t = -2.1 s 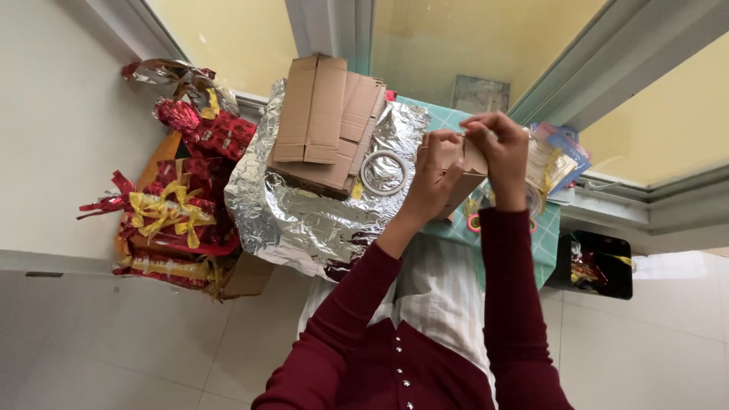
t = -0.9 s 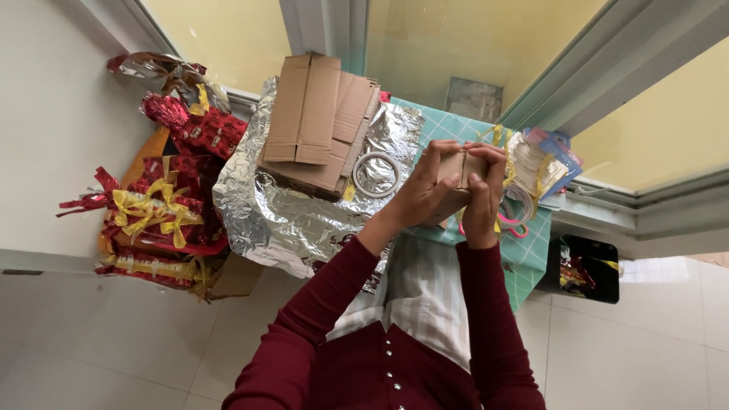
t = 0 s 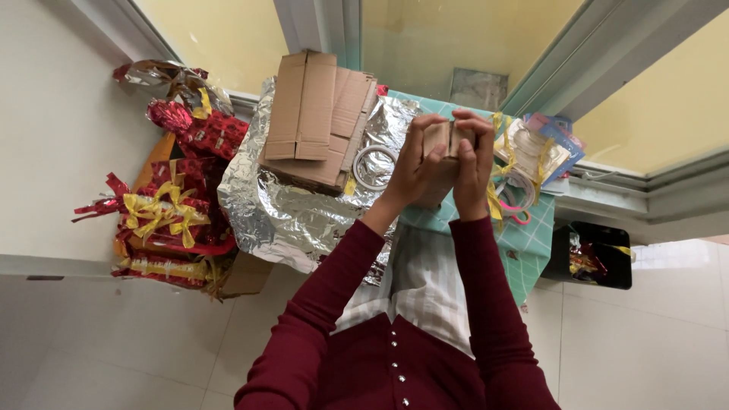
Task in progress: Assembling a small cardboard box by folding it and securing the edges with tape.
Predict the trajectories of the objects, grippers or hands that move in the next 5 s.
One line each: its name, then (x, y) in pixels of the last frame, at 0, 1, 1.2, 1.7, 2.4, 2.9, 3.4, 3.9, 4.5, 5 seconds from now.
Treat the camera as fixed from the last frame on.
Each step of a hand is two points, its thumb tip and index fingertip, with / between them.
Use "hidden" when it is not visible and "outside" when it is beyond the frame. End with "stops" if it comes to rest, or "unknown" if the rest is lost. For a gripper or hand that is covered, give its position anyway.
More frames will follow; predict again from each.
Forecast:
wide roll of clear tape: (516, 189) (516, 189) (516, 189) (522, 194) (513, 194) (523, 187) (510, 208) (505, 217) (505, 227) (498, 225)
left hand: (440, 143)/(444, 118) (435, 147)/(430, 101) (438, 153)/(433, 111) (517, 215)/(536, 199) (490, 214)/(493, 181) (541, 214)/(521, 159) (524, 237)/(517, 176) (507, 247)/(521, 197) (512, 255)/(519, 201) (507, 255)/(508, 198)
right hand: (465, 141)/(458, 123) (468, 151)/(469, 114) (476, 152)/(476, 117) (535, 179)/(539, 163) (519, 205)/(525, 197) (533, 206)/(540, 191) (526, 219)/(530, 210) (533, 220)/(535, 208) (534, 226)/(535, 220) (520, 229)/(524, 228)

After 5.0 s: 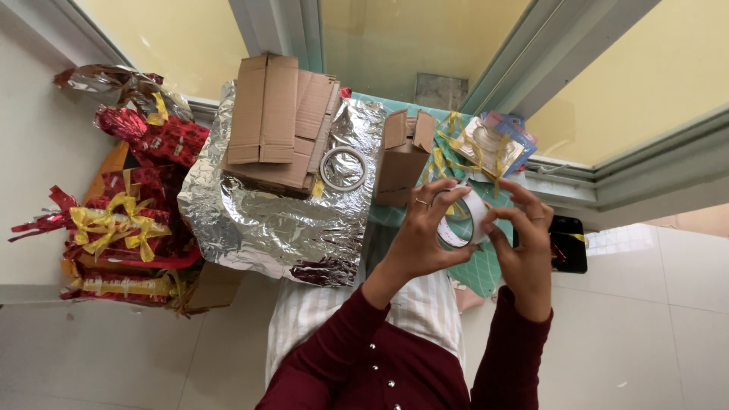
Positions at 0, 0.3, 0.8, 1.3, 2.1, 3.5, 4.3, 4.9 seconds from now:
wide roll of clear tape: (461, 218) (458, 217) (456, 216) (456, 216) (458, 217) (453, 215) (454, 220) (450, 231)
left hand: (471, 246)/(469, 191) (467, 244)/(465, 189) (466, 243)/(463, 190) (463, 243)/(464, 192) (463, 244)/(470, 199) (448, 239)/(469, 201) (460, 248)/(461, 195) (461, 241)/(445, 209)

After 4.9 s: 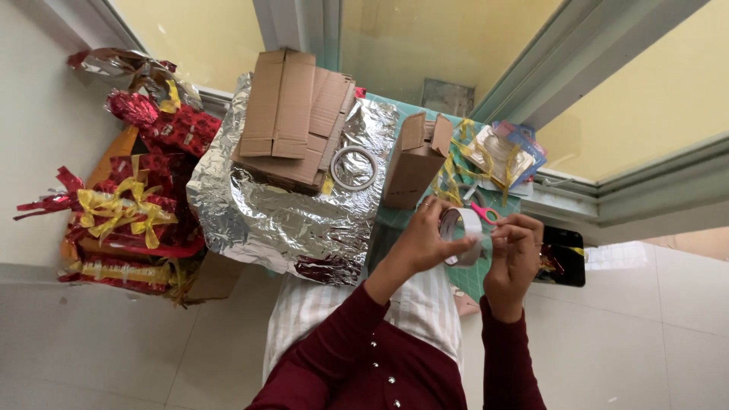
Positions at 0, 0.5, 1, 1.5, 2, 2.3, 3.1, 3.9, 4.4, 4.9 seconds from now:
wide roll of clear tape: (461, 236) (470, 263) (454, 270) (448, 270) (442, 263) (437, 265) (450, 261) (452, 268) (451, 262) (452, 275)
pink-handled scissors: (475, 208) (475, 208) (475, 208) (475, 208) (477, 203) (486, 204) (477, 205) (479, 234) (493, 253) (508, 270)
left hand: (471, 247)/(455, 214) (483, 259)/(490, 223) (473, 264)/(483, 230) (458, 257)/(471, 225) (454, 250)/(460, 214) (450, 251)/(460, 218) (463, 250)/(463, 214) (470, 256)/(476, 215) (461, 247)/(466, 212) (468, 268)/(485, 236)
right hand: (498, 232)/(492, 235) (501, 214)/(495, 222) (494, 215)/(493, 222) (506, 210)/(507, 211) (486, 218)/(491, 213) (509, 219)/(515, 218) (486, 228)/(494, 221) (493, 236)/(463, 241) (476, 283)/(482, 250) (511, 308)/(499, 273)

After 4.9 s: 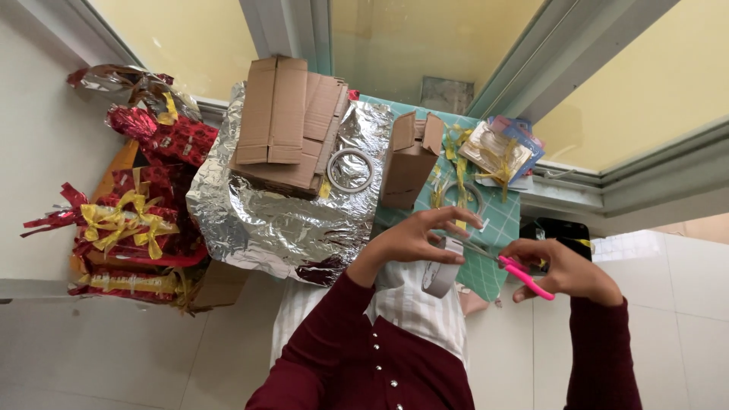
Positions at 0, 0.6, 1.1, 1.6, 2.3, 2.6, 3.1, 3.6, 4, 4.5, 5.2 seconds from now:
wide roll of clear tape: (442, 271) (448, 276) (444, 286) (459, 238) (474, 190) (468, 188) (443, 200) stops
pink-handled scissors: (503, 263) (501, 263) (504, 271) (494, 250) (486, 207) (471, 206) (464, 204) stops
left hand: (462, 263)/(478, 230) (462, 271)/(479, 238) (457, 283)/(482, 243) (475, 242)/(460, 184) (475, 224)/(464, 175) (465, 221)/(459, 170) (463, 230)/(467, 181) (466, 218)/(472, 194) (452, 209)/(465, 202) (456, 235)/(459, 215) (437, 237)/(435, 207)
right hand: (510, 302)/(497, 267) (501, 292)/(501, 276) (502, 294)/(503, 285) (477, 285)/(472, 246) (491, 223)/(502, 213) (474, 223)/(484, 214) (488, 182)/(480, 175) (475, 207)/(479, 207) (457, 227)/(461, 219) (450, 218)/(450, 205) (457, 200)/(446, 206)

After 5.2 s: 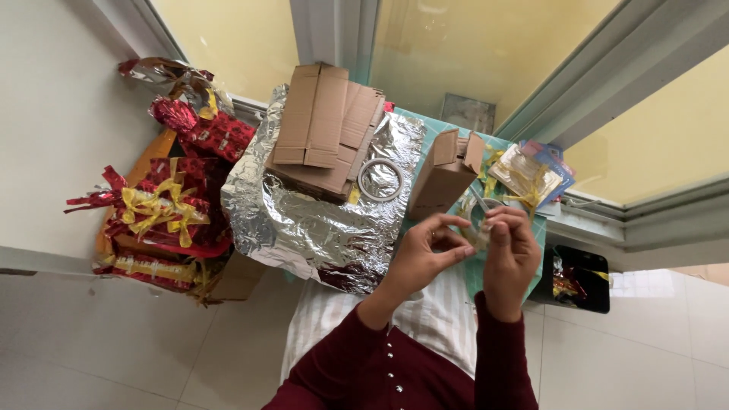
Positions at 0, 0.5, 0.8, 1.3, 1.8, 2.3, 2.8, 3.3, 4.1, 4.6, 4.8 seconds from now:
small cardboard box: (445, 174) (451, 169) (457, 163) (460, 178) (462, 182) (460, 184) (461, 184) (459, 186) (452, 189) (446, 194) (450, 197)
left hand: (474, 254)/(473, 225) (459, 168)/(434, 146) (474, 159)/(445, 124) (468, 183)/(458, 168) (473, 193)/(464, 175) (474, 193)/(462, 176) (477, 194)/(469, 175) (474, 195)/(464, 177) (458, 198)/(450, 171) (453, 206)/(454, 174) (454, 207)/(458, 173)
right hand: (500, 220)/(486, 224) (493, 205)/(503, 190) (504, 136)/(511, 123) (494, 148)/(499, 133) (475, 161)/(488, 142) (477, 161)/(487, 145) (475, 161)/(483, 147) (467, 165)/(483, 148) (454, 164)/(466, 149) (450, 168)/(473, 151) (454, 173)/(460, 153)

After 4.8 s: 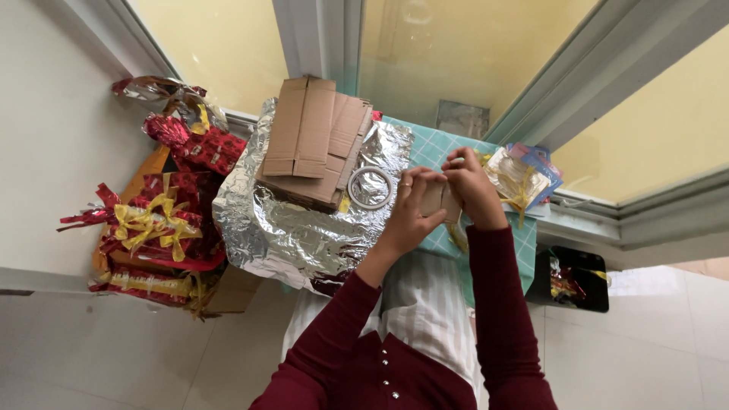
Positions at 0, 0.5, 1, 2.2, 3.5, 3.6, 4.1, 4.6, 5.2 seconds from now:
small cardboard box: (440, 202) (430, 194) (424, 195) (397, 173) (427, 183) (428, 186) (460, 178) (435, 188) (437, 187)
pink-handled scissors: (484, 229) (484, 229) (484, 229) (488, 228) (506, 237) stops
left hand: (442, 212)/(443, 179) (448, 209)/(437, 176) (440, 200)/(428, 182) (451, 210)/(419, 196) (430, 211)/(410, 165) (426, 216)/(407, 169) (418, 200)/(409, 176) (401, 212)/(407, 194) (415, 213)/(422, 177)
right hand: (441, 179)/(446, 158) (429, 178)/(436, 170) (430, 174)/(428, 164) (485, 239)/(497, 232) (429, 219)/(442, 173) (429, 225)/(440, 178) (445, 218)/(462, 172) (441, 224)/(451, 182) (442, 222)/(445, 178)

